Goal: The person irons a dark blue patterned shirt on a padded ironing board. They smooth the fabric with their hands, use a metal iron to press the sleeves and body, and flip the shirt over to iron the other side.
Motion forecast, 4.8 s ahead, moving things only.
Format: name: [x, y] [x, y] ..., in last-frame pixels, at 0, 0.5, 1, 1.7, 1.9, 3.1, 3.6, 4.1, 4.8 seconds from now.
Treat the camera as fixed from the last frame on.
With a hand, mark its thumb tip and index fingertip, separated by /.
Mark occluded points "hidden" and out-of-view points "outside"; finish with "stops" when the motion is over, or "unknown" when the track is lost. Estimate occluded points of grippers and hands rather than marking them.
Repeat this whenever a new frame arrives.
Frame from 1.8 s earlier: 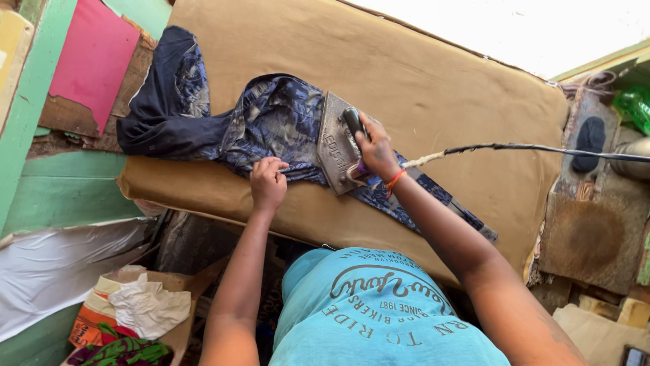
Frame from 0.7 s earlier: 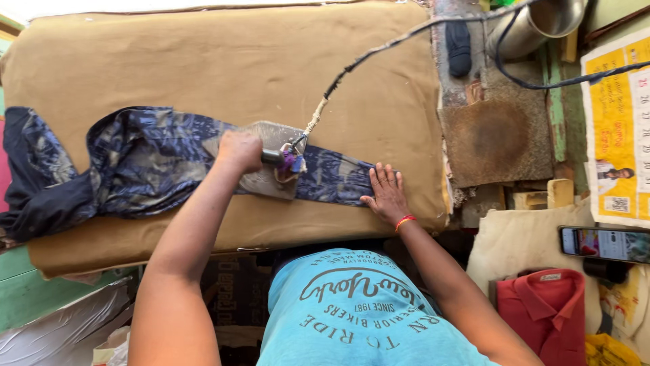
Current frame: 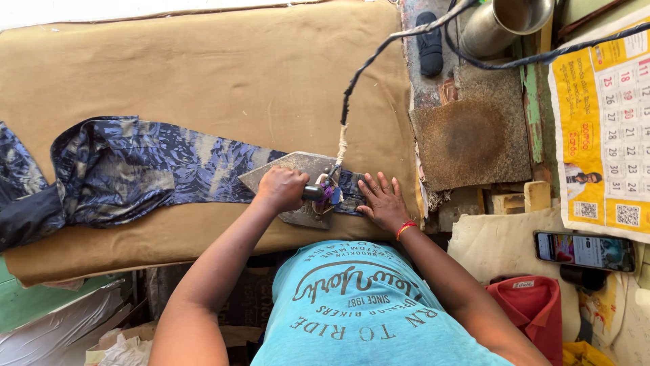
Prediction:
dark blue patterned shirt: [117, 173] [117, 173] [117, 173] [117, 173] [122, 176] [173, 199] [127, 199] [113, 209] [137, 247]
metal iron with black handle: [300, 189] [332, 191] [336, 184] [341, 183] [335, 182] [407, 163] [475, 148] [449, 157] [449, 157]
left hand: [298, 197]/[298, 186] [332, 200]/[336, 192] [351, 220]/[364, 210] [40, 159]/[44, 166] [57, 160]/[62, 168] [168, 266]/[173, 272] outside outside outside
right hand: [358, 208]/[360, 181] [377, 201]/[378, 177] [366, 177]/[369, 165] [333, 173]/[349, 163] [329, 170]/[345, 160] [401, 148]/[399, 129] [468, 124]/[475, 108] [340, 209]/[344, 200] [165, 33]/[173, 29]

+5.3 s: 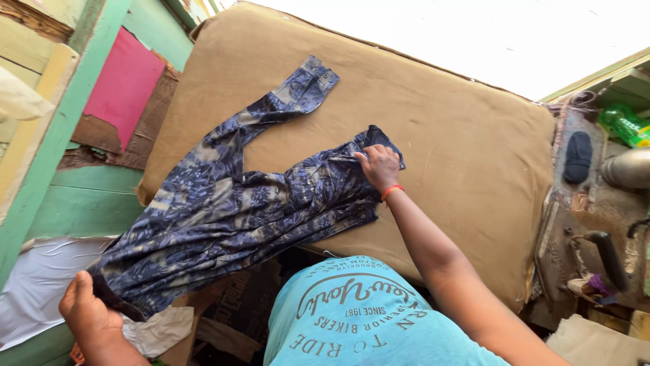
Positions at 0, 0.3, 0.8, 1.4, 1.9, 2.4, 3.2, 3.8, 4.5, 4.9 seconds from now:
dark blue patterned shirt: [249, 213] [200, 233] [216, 189] [269, 194] [289, 202] [285, 210] [271, 188] [272, 217] [217, 232] [252, 184]
left hand: [79, 276]/[89, 270] outside [166, 121]/[155, 112] [440, 215]/[458, 195] [468, 187]/[464, 189] [471, 202]/[470, 201] [505, 307]/[508, 289] [251, 167]/[252, 159] [8, 190]/[5, 186] [231, 74]/[236, 66]
right hand: [355, 155]/[365, 154] [317, 195]/[324, 194] [502, 213]/[493, 221] [472, 263]/[475, 267] [508, 228]/[506, 224] [489, 216]/[493, 210] [432, 207]/[428, 201] [381, 225]/[379, 218] [350, 218]/[346, 209] [399, 240]/[396, 229]

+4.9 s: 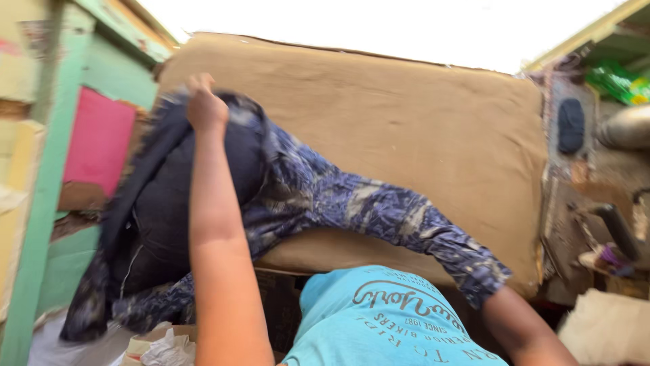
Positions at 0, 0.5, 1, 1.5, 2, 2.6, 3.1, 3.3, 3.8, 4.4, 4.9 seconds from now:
dark blue patterned shirt: [254, 193] [282, 191] [279, 178] [277, 167] [277, 168] [313, 157] [264, 172] [233, 167] stops
metal iron with black handle: [597, 236] [597, 236] [597, 236] [597, 236] [597, 236] [597, 236] [597, 236] [597, 236] [555, 219] [404, 198] [339, 184]
left hand: [208, 93]/[210, 84] [277, 130]/[273, 146] [275, 116]/[280, 116] [352, 174]/[345, 151] [369, 198]/[362, 173] [407, 189]/[402, 166] [427, 208]/[416, 182] [428, 208]/[419, 180] [374, 242]/[363, 221] [362, 244]/[360, 222] [249, 204]/[247, 190]
right hand: [405, 226]/[400, 215] [425, 235]/[420, 223] [417, 195]/[412, 182] [414, 186]/[409, 172] [423, 191]/[417, 175] [463, 221]/[447, 205] [462, 247]/[447, 233] [485, 266]/[474, 255] [542, 205]/[557, 193] [400, 196]/[406, 176] [334, 177]/[341, 148]

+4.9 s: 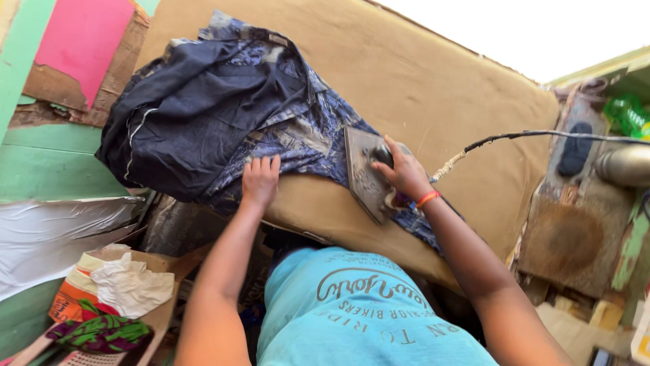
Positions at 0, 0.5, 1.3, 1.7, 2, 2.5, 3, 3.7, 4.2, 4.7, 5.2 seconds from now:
dark blue patterned shirt: [249, 122] [252, 125] [273, 142] [271, 133] [274, 119] [274, 119] [274, 119] [274, 119] [284, 106] stops
metal iron with black handle: [376, 173] [360, 170] [373, 152] [371, 128] [378, 113] [376, 115] [375, 149] [391, 147] [390, 139] stops
left hand: [274, 169]/[275, 154] [282, 203]/[279, 202] [329, 106]/[327, 102] [302, 78]/[303, 76] [315, 57]/[318, 48] [341, 204]/[340, 172] [347, 149]/[357, 133] [404, 172]/[413, 164] [436, 242]/[455, 210] [440, 234]/[470, 206] [431, 178]/[454, 173]
right hand: [373, 165]/[387, 136] [370, 162]/[387, 145] [361, 152]/[372, 130] [359, 126]/[369, 101] [367, 110]/[374, 86] [366, 106]/[384, 76] [368, 222]/[370, 215] [446, 262]/[450, 251] [449, 254]/[441, 243] [452, 227]/[459, 213] [434, 217]/[460, 209]

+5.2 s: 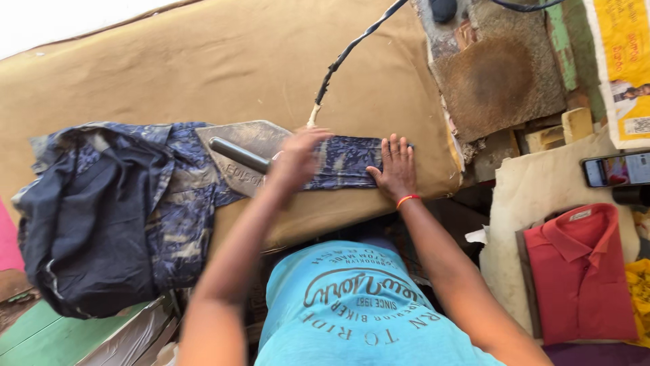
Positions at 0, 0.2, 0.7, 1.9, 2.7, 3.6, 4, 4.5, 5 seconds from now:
dark blue patterned shirt: [157, 203] [157, 203] [157, 203] [154, 216] [159, 206] [160, 201] [157, 199] [140, 201] [140, 201]
metal iron with black handle: [249, 157] [253, 165] [286, 133] [353, 167] [371, 148] [374, 158] [383, 164] [387, 170] [379, 175]
left hand: [314, 158]/[327, 137] [235, 163]/[248, 147] [275, 140]/[268, 134] [342, 181]/[333, 167] [360, 158]/[349, 144] [361, 169]/[349, 154] [366, 178]/[356, 163] [370, 180]/[366, 169] [358, 216]/[363, 194]
right hand: [368, 166]/[386, 139] [366, 169]/[382, 140] [368, 165]/[382, 138] [397, 150]/[399, 160] [388, 184]/[384, 185] [392, 183]/[399, 183] [396, 190]/[405, 187] [408, 195]/[414, 196] [378, 178]/[388, 152]

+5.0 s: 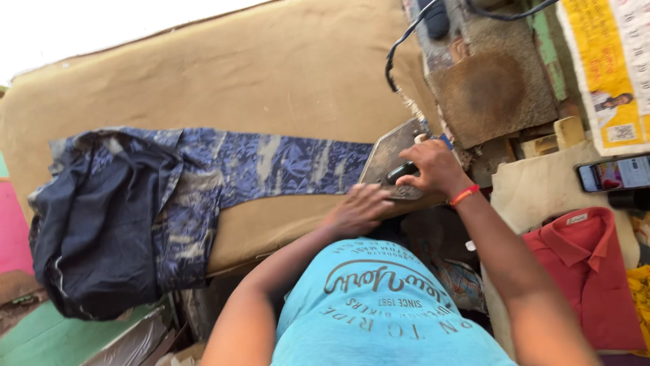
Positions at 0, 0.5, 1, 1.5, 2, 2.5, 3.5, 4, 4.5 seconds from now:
dark blue patterned shirt: [162, 208] [162, 208] [166, 225] [182, 219] [168, 223] [61, 200] [147, 227] [147, 236] [149, 229]
metal iron with black handle: [406, 166] [367, 183] [316, 179] [288, 107] [299, 119] [299, 119] [274, 142] [243, 229] [168, 319]
left hand: [375, 219]/[380, 197] [248, 229]/[233, 211] [172, 144]/[176, 142] [165, 149]/[164, 147] [87, 153]/[85, 150] outside [200, 261]/[208, 269] [200, 263]/[212, 270] [195, 264]/[205, 270]
right hand: [397, 178]/[407, 153] [383, 165]/[399, 158] [350, 151]/[363, 138] [314, 106]/[330, 87] [393, 158]/[393, 146] [347, 147]/[344, 144] [319, 83]/[296, 72] [300, 163]/[298, 138] [272, 234]/[254, 222]

